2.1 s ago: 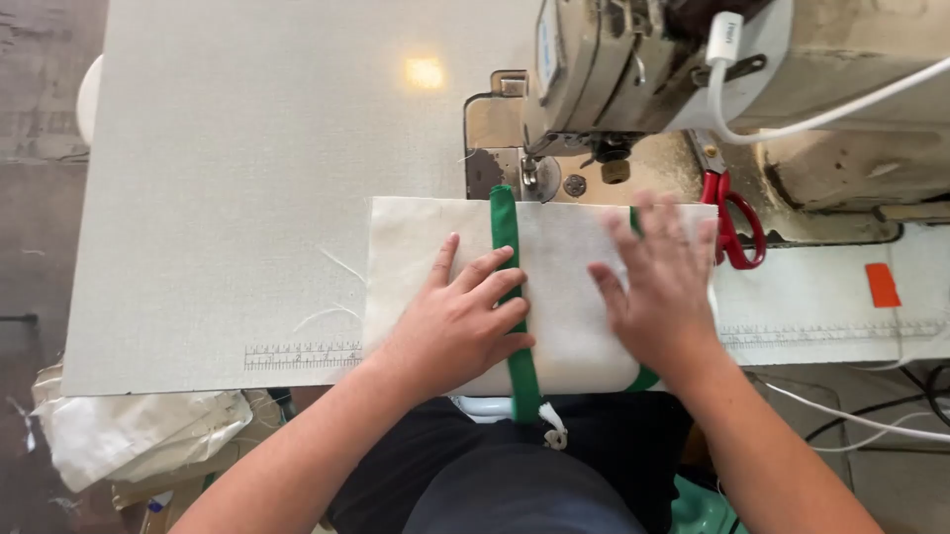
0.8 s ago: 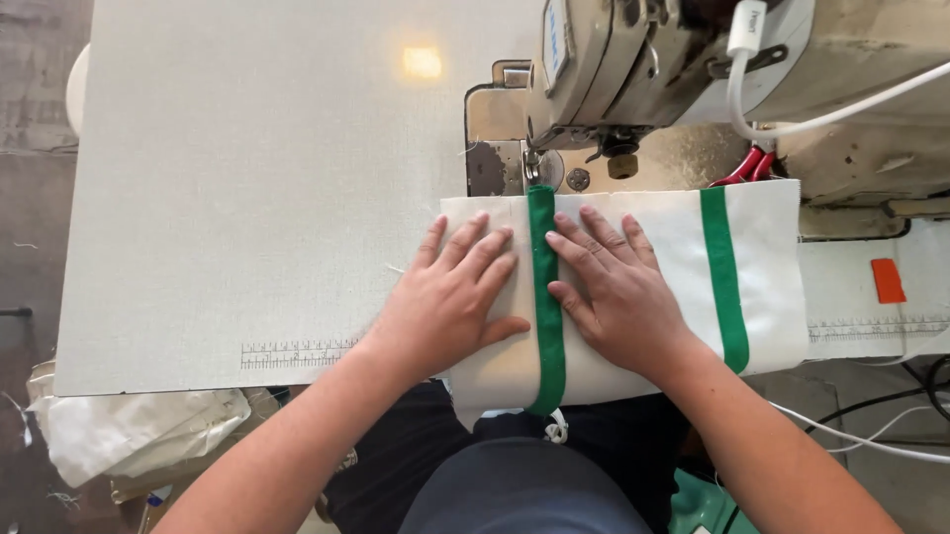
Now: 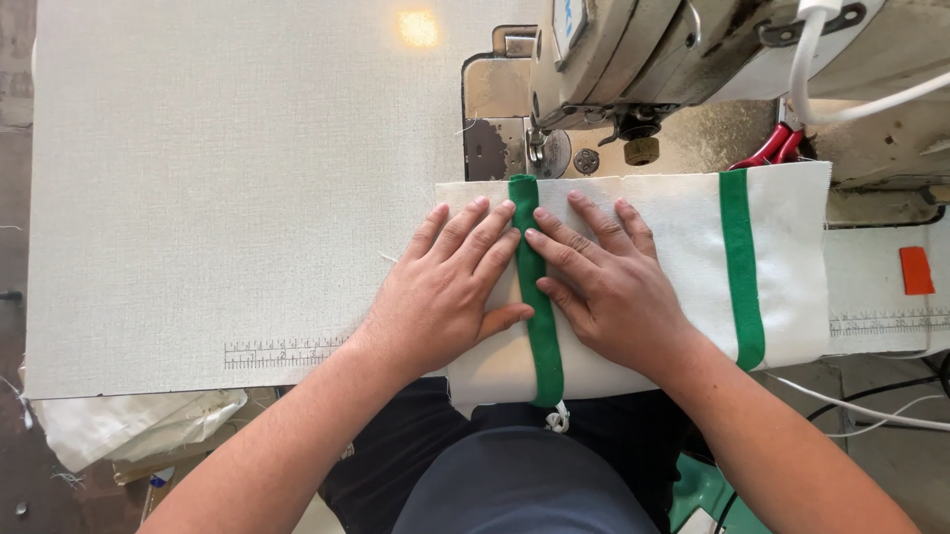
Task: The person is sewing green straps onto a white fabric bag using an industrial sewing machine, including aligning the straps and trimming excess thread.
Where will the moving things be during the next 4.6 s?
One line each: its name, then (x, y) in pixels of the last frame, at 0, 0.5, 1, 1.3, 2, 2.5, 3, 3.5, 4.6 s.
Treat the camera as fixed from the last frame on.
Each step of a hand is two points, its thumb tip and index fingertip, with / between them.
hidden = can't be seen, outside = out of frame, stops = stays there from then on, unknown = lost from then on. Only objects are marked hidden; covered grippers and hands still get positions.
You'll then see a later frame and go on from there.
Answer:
white fabric bag panel with green straps: (635, 294) (638, 294) (636, 286) (633, 290) (628, 293) (637, 287) (638, 288) (634, 278) (644, 246)
left hand: (533, 311)/(516, 232) (537, 305)/(522, 224) (538, 265)/(523, 183) (535, 265)/(523, 182) (530, 265)/(521, 188) (532, 365)/(521, 258) (543, 303)/(533, 214) (542, 326)/(535, 227) (527, 317)/(526, 261)
right hand: (540, 282)/(525, 234) (533, 289)/(531, 219) (533, 257)/(534, 185) (541, 258)/(540, 186) (880, 211)/(914, 185) (579, 319)/(586, 239) (552, 367)/(532, 295) (552, 364)/(539, 297) (582, 343)/(564, 301)

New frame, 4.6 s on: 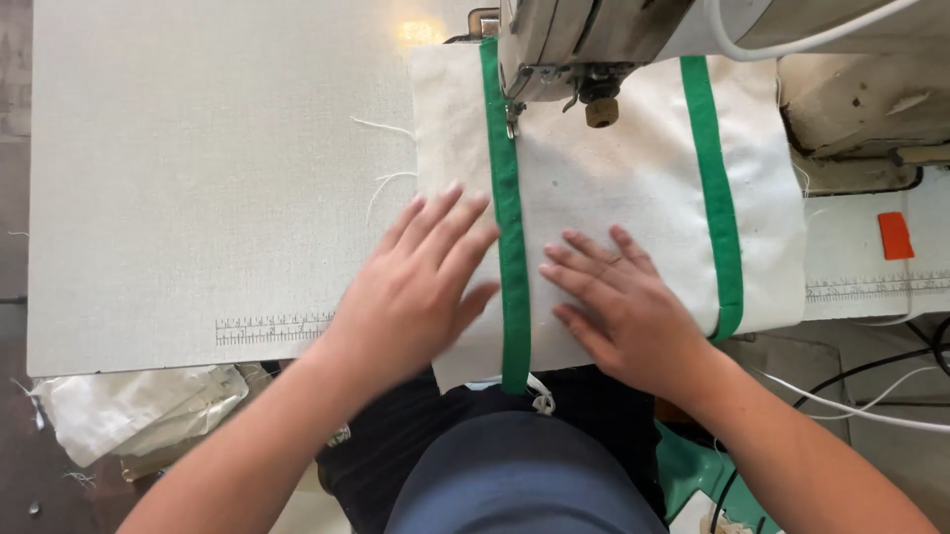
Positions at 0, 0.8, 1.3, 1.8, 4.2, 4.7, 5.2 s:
white fabric bag panel with green straps: (612, 211) (608, 199) (604, 157) (604, 154) (598, 91) (596, 108) (584, 112)
left hand: (500, 284)/(496, 228) (517, 283)/(505, 205) (517, 246)/(509, 164) (516, 268)/(503, 196) (508, 149)/(505, 79) (504, 151)/(510, 77) (478, 19)/outside
right hand: (558, 311)/(539, 270) (547, 316)/(519, 273) (542, 274)/(520, 234) (555, 324)/(524, 290) outside unknown

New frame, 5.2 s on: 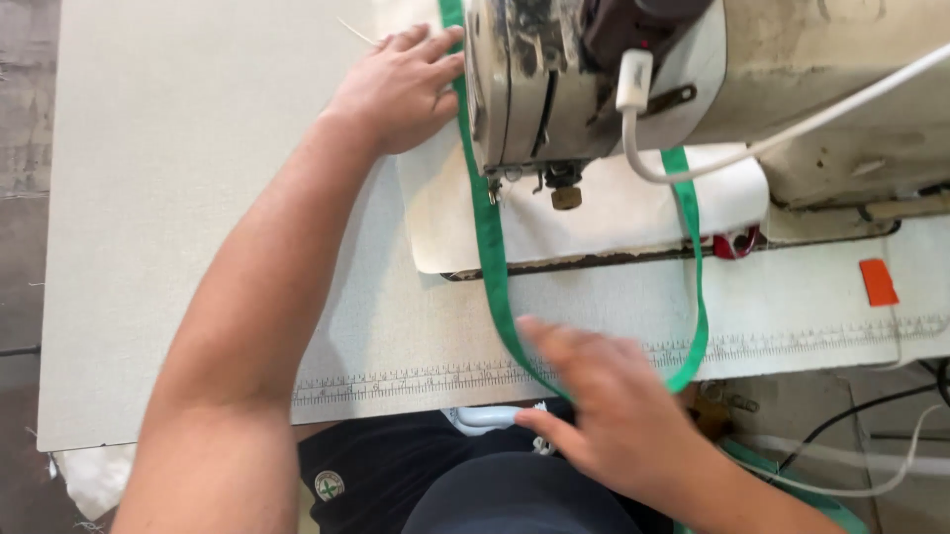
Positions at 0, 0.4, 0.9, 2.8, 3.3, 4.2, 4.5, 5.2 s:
white fabric bag panel with green straps: (564, 171) (386, 126) (374, 142) (370, 127) (377, 132) (436, 324) (413, 303) (400, 289)
left hand: (460, 95)/(471, 54) (427, 238)/(394, 180) (475, 250)/(483, 218) (475, 232)/(487, 190) (481, 231)/(490, 187) (507, 302)/(486, 222) (515, 312)/(504, 225) (510, 301)/(498, 219)
right hand: (549, 398)/(556, 316) (579, 218)/(594, 192) (833, 201)/(841, 193) unknown

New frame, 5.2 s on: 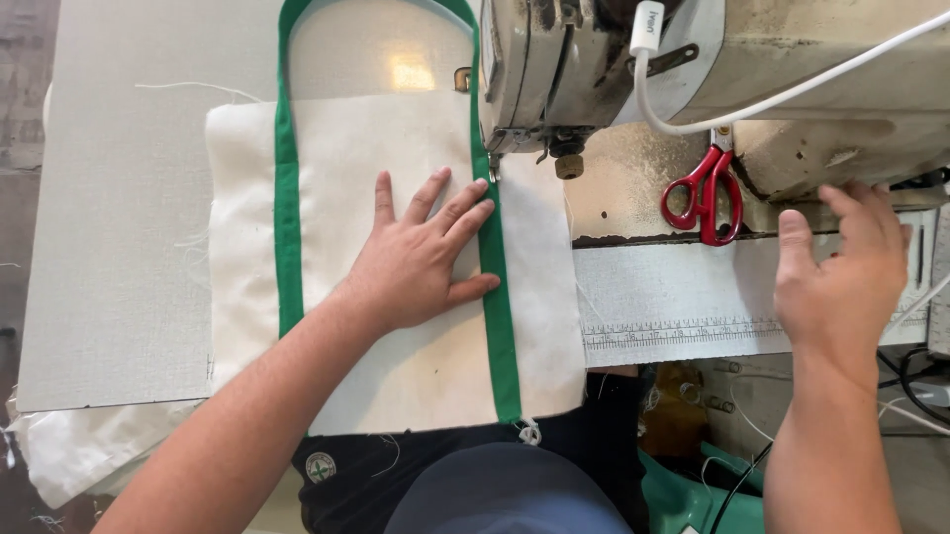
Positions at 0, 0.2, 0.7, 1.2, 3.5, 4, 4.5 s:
white fabric bag panel with green straps: (393, 264) (401, 253) (393, 227) (392, 171) (371, 46) (361, 46) (210, 115)
left hand: (501, 279)/(492, 200) (513, 315)/(503, 234) (513, 341)/(501, 245) (507, 280)/(496, 190) (493, 159)/(491, 90) (489, 163)/(484, 95) (283, 43)/outside
right hand: (789, 218)/(814, 191) (627, 326)/(620, 294) (537, 383)/(517, 344) (528, 327)/(509, 285) unknown

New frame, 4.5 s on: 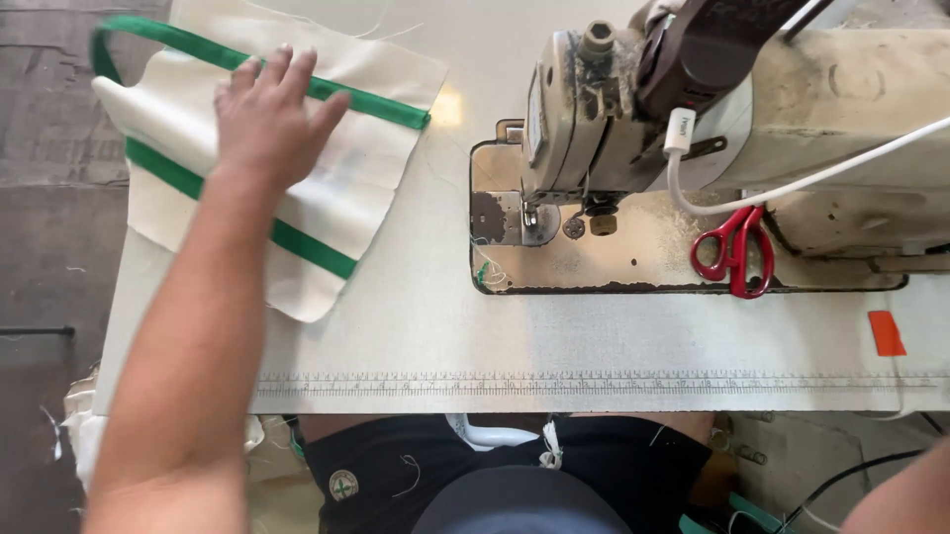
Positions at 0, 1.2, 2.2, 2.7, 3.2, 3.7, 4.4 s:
white fabric bag panel with green straps: (275, 156) (337, 367) (233, 319) (319, 300) outside outside (352, 267)
red-handled scissors: (739, 225) (597, 451) (708, 320) (736, 247) stops
left hand: (344, 95)/(310, 52) (488, 367)/(443, 290) (355, 281)/(336, 215) (379, 163)/(337, 142) unknown
right hand: (870, 317)/(860, 315) (606, 509)/(621, 526) (682, 357)/(703, 380) (558, 355)/(587, 306) outside (394, 208)/(379, 232) (460, 405)/(459, 328)

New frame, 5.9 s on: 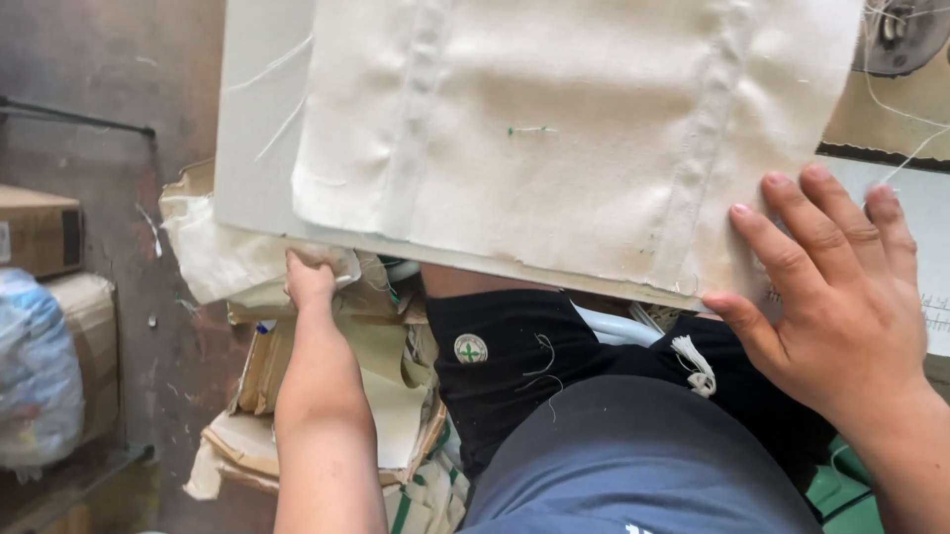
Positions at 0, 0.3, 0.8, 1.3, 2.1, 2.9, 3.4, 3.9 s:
small hemmed white fabric piece: (260, 249) (263, 250) (251, 325) (386, 468) (525, 145) (571, 147) (666, 195) (832, 391)
left hand: (320, 263)/(285, 251) (312, 257)/(317, 259) (266, 387)/(182, 344) (198, 511)/(196, 474) (358, 27)/(350, 23) (472, 305)/(470, 226) (386, 357)/(379, 359) (407, 369)/(376, 381)
right hand: (703, 299)/(741, 210) (708, 295)/(745, 207) (632, 475)/(631, 396) (670, 454)/(652, 451) (873, 332)/(907, 270) (813, 236)/(828, 183) (881, 231)/(898, 179) outside

